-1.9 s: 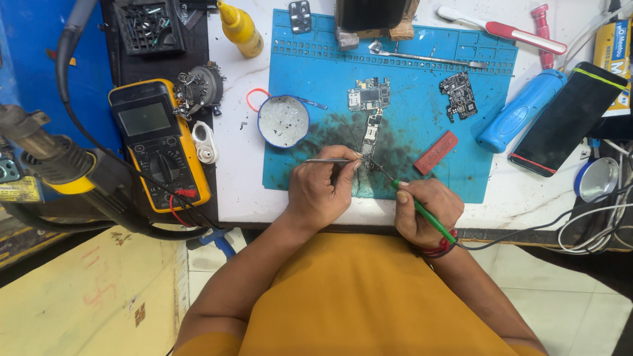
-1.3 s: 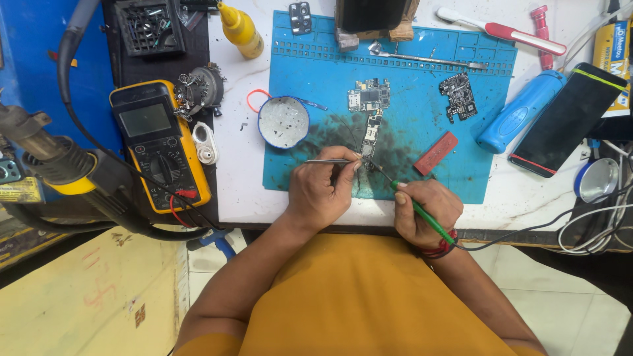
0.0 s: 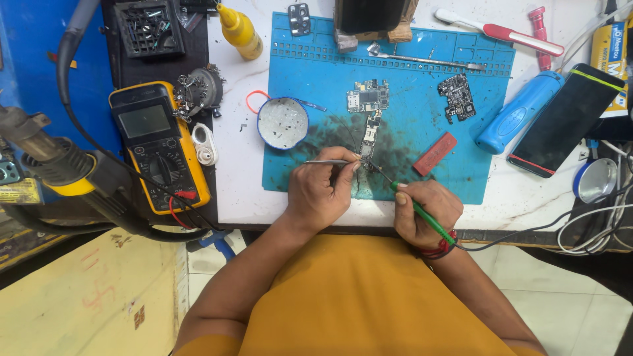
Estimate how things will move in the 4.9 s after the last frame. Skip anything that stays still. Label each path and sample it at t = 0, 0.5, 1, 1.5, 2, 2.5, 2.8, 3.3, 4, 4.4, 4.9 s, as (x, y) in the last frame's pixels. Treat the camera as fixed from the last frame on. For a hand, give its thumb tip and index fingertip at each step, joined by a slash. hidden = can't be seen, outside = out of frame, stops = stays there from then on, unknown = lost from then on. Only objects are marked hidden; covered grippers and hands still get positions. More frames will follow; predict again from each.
green soldering iron: (419, 211) (433, 206) (441, 204) (428, 199) (429, 199) (433, 199) (487, 215) outside hidden hidden hidden
metal tweezers: (330, 162) (330, 165) (330, 168) (330, 167) (330, 166) (331, 166) (333, 169) (340, 176) stops
right hand: (401, 187)/(405, 188) (415, 182)/(417, 181) (424, 180)/(421, 184) (409, 177)/(408, 182) (410, 176)/(409, 181) (415, 174)/(412, 179) (469, 188)/(472, 186) outside outside unknown

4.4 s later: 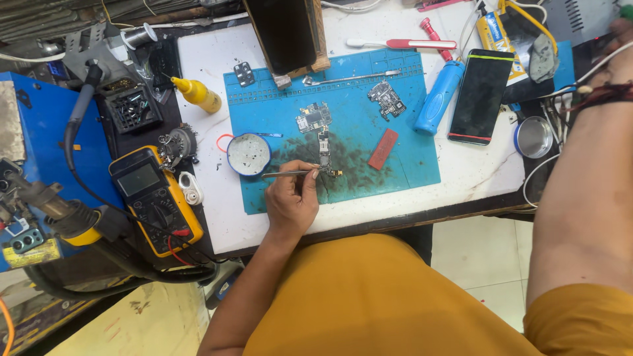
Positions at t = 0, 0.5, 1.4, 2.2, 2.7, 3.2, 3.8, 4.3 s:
metal tweezers: (291, 173) (290, 173) (275, 179) (281, 140) (286, 114) stops
red and white toothbrush: (401, 44) (401, 44) (401, 44) (378, 172) (378, 176) (377, 176) (387, 179) (390, 163)
long narrow circuit board: (324, 150) (324, 150) (324, 150) (324, 150) (323, 142) (325, 140) (328, 149) (331, 168)
left hand: (316, 170)/(308, 166) (318, 170)/(312, 167) (305, 169)/(301, 165) (283, 167)/(274, 150) (311, 155)/(327, 134) (310, 153)/(330, 139) (319, 156)/(330, 138) (328, 175)/(329, 162)

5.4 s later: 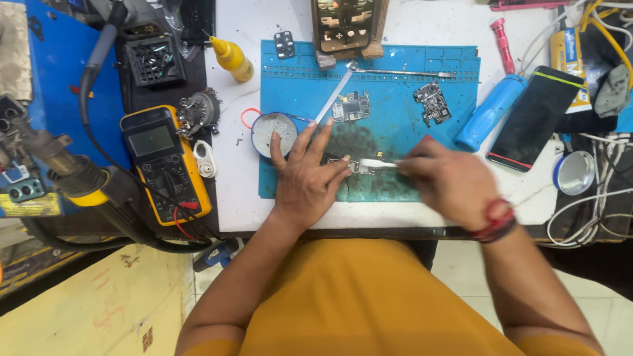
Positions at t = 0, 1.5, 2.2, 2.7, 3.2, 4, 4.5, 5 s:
red and white toothbrush: (420, 168) (412, 187) (404, 197) (403, 194) (403, 191) (393, 179) (402, 191) (401, 189)
left hand: (349, 173)/(348, 164) (354, 178)/(341, 171) (369, 189)/(359, 167) (369, 188)/(359, 166) (367, 185)/(358, 161) (364, 184)/(356, 162) stops
right hand: (412, 175)/(397, 168) (408, 186)/(406, 174) (402, 202)/(384, 175) (404, 199)/(386, 173) (407, 197)/(389, 172) (392, 186)/(375, 159) (394, 191)/(380, 165) (396, 192)/(381, 165)

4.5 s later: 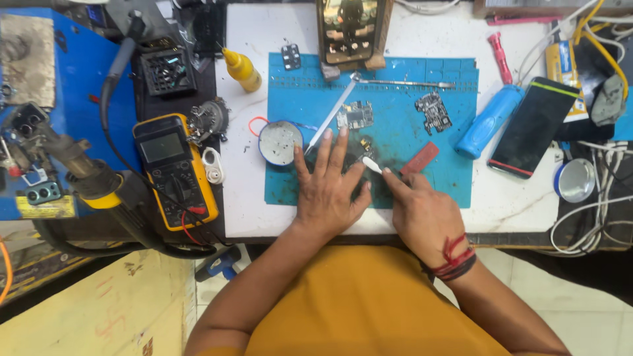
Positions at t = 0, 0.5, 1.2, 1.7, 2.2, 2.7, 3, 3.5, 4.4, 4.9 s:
red and white toothbrush: (404, 193) (403, 191) (401, 180) (402, 184) (405, 183) (431, 175) (423, 183) (421, 182) (425, 188) (407, 178)
long narrow circuit board: (355, 160) (355, 160) (356, 162) (356, 164) (357, 165) (360, 173) stops
left hand: (366, 185)/(361, 166) (365, 184)/(359, 166) (363, 183)/(359, 167) (363, 183)/(360, 167) (364, 183)/(360, 168) (357, 187)/(368, 173) (366, 188)/(365, 177) (367, 189)/(363, 176) (366, 191)/(364, 176) (362, 199)/(354, 185)
right hand: (396, 193)/(382, 168) (398, 194)/(383, 168) (397, 193)/(383, 167) (393, 189)/(379, 165) (393, 173)/(391, 159) (422, 170)/(423, 160) (414, 186)/(406, 180) (409, 186)/(401, 181) (406, 181)/(400, 176) (390, 179)/(388, 167)

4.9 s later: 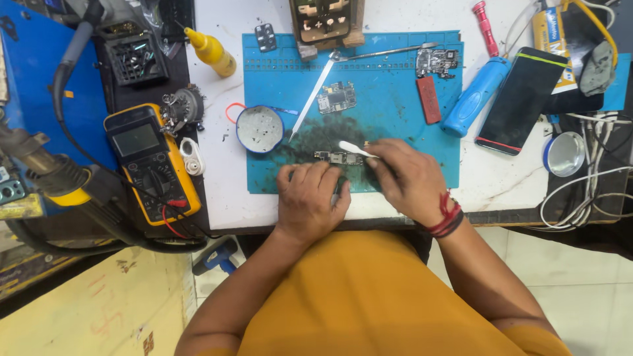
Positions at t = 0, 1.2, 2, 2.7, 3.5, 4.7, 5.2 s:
red and white toothbrush: (391, 162) (414, 176) (406, 171) (396, 169) (397, 171) (405, 109) (405, 109)
long narrow circuit board: (340, 157) (351, 149) (349, 149) (347, 149) (347, 149) (344, 154) (345, 149)
left hand: (346, 185)/(337, 171) (360, 180)/(349, 145) (356, 179)/(348, 142) (355, 180)/(347, 139) (355, 179)/(348, 139) (351, 177)/(344, 134) (341, 191)/(332, 181)
right hand: (373, 164)/(370, 152) (399, 176)/(390, 167) (384, 171)/(369, 163) (371, 170)/(362, 160) (372, 170)/(362, 162) outside unknown

